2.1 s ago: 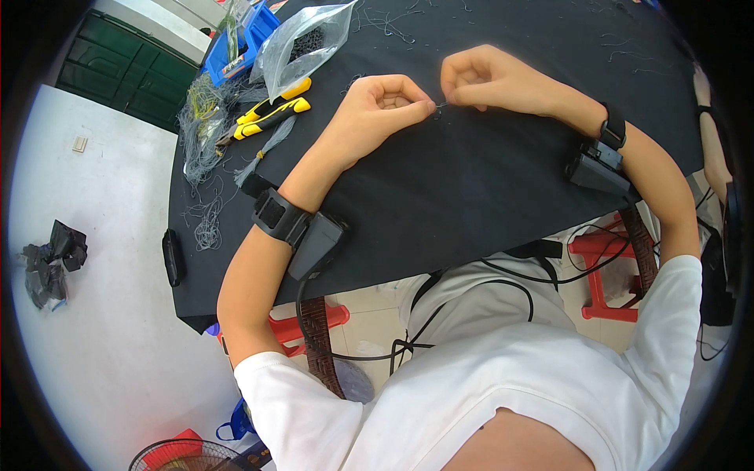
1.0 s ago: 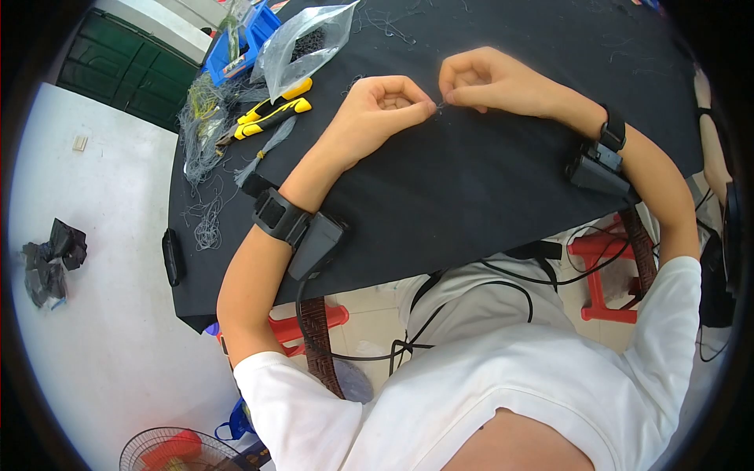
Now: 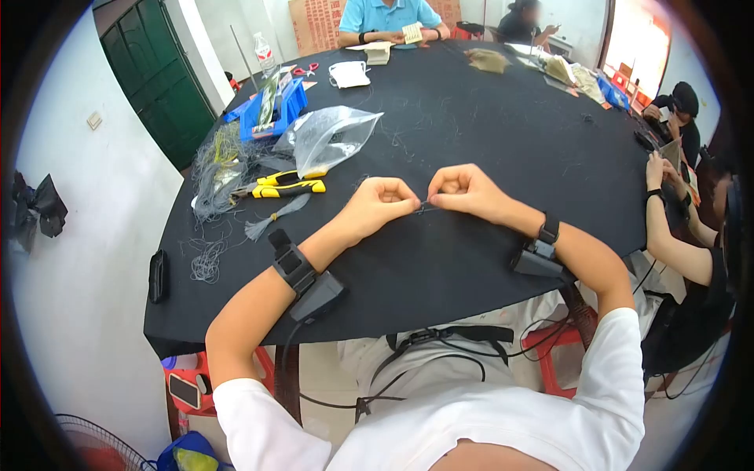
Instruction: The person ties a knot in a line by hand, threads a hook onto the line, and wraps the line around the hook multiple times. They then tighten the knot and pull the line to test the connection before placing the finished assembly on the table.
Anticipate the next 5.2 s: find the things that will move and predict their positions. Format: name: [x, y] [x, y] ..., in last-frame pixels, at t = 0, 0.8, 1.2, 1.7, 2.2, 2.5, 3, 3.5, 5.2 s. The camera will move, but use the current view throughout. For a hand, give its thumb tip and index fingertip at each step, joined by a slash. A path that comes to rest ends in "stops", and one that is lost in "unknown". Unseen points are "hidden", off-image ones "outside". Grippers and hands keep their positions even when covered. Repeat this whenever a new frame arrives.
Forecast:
small metal fishing hook: [422, 206] [423, 201] [421, 198] [423, 198] [421, 194] [419, 188] stops
left hand: [417, 204]/[418, 205] [416, 195]/[416, 198] [417, 195]/[418, 196] [417, 197]/[418, 198] [416, 193]/[418, 194] [413, 187]/[417, 190] stops
right hand: [433, 200]/[432, 201] [436, 203]/[436, 203] [431, 207]/[427, 203] [430, 205]/[429, 205] [430, 192]/[426, 198] [431, 194]/[425, 200] [429, 206]/[424, 210] [431, 202]/[428, 206] [436, 184]/[436, 184]

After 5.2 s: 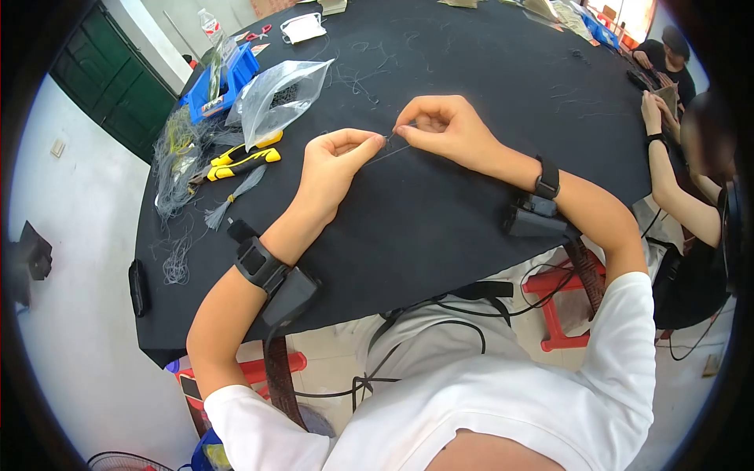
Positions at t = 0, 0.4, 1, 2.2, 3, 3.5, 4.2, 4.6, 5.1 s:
right hand: [404, 132]/[403, 132] [403, 135]/[402, 135] [403, 137]/[400, 136] [402, 140]/[402, 140] [404, 141]/[404, 140] [405, 138]/[404, 136] [396, 150]/[407, 152] [397, 153]/[409, 155] [400, 159]/[412, 160]

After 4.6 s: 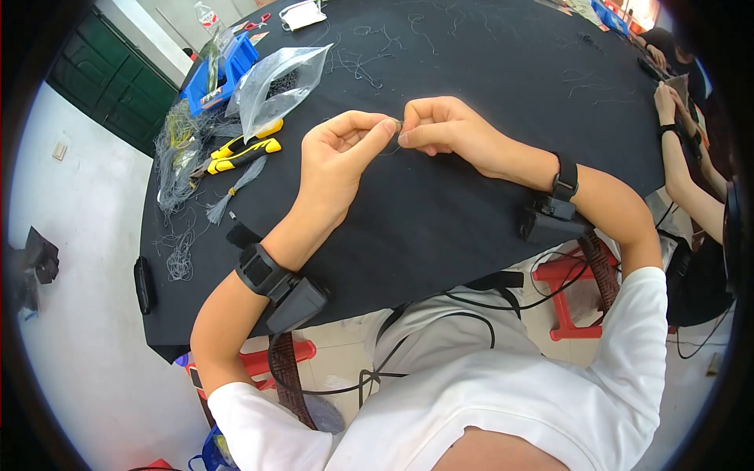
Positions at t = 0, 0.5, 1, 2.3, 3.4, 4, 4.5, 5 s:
small metal fishing hook: [398, 124] [392, 121] [390, 124] [396, 125] [413, 140] [391, 114] [394, 123] [411, 138]
thin gray fishing line: [395, 146] [397, 143] [396, 140] [394, 149] [414, 159] [392, 135] [395, 134] [410, 133]
left hand: [389, 126]/[394, 121] [382, 122]/[387, 119] [380, 128]/[381, 124] [386, 130]/[387, 124] [401, 148]/[403, 137] [382, 116]/[380, 112] [387, 129]/[382, 123] [400, 146]/[398, 140]
right hand: [402, 140]/[415, 142] [405, 146]/[417, 148] [409, 148]/[421, 148] [401, 150]/[411, 151] [403, 141]/[414, 147] [398, 153]/[402, 155] [406, 130]/[414, 131] [411, 115]/[418, 119]

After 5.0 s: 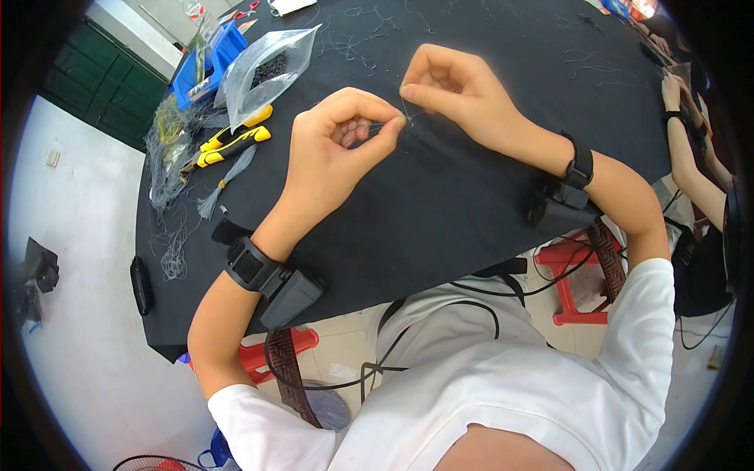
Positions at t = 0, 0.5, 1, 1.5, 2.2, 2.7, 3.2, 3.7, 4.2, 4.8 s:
small metal fishing hook: [408, 119] [396, 105] [381, 92] [411, 125] [386, 100] [382, 99] [385, 100] [402, 113] [397, 107] [387, 104]
thin gray fishing line: [406, 114] [400, 140] [385, 113] [410, 117] [387, 135] [379, 127] [379, 129] [410, 113] [394, 133] [388, 131]
left hand: [395, 129]/[393, 122] [383, 107]/[385, 101] [374, 95]/[375, 94] [401, 127]/[399, 126] [373, 105]/[380, 102] [373, 102]/[377, 99] [376, 105]/[379, 102] [394, 115]/[395, 112] [383, 110]/[389, 105] [385, 105]/[389, 102]
right hand: [407, 94]/[415, 99] [400, 121]/[411, 124] [389, 130]/[401, 133] [403, 97]/[413, 101] [398, 123]/[409, 127] [394, 137]/[402, 134] [396, 141]/[397, 138] [404, 91]/[404, 86] [401, 116]/[411, 118] [402, 118]/[410, 114]

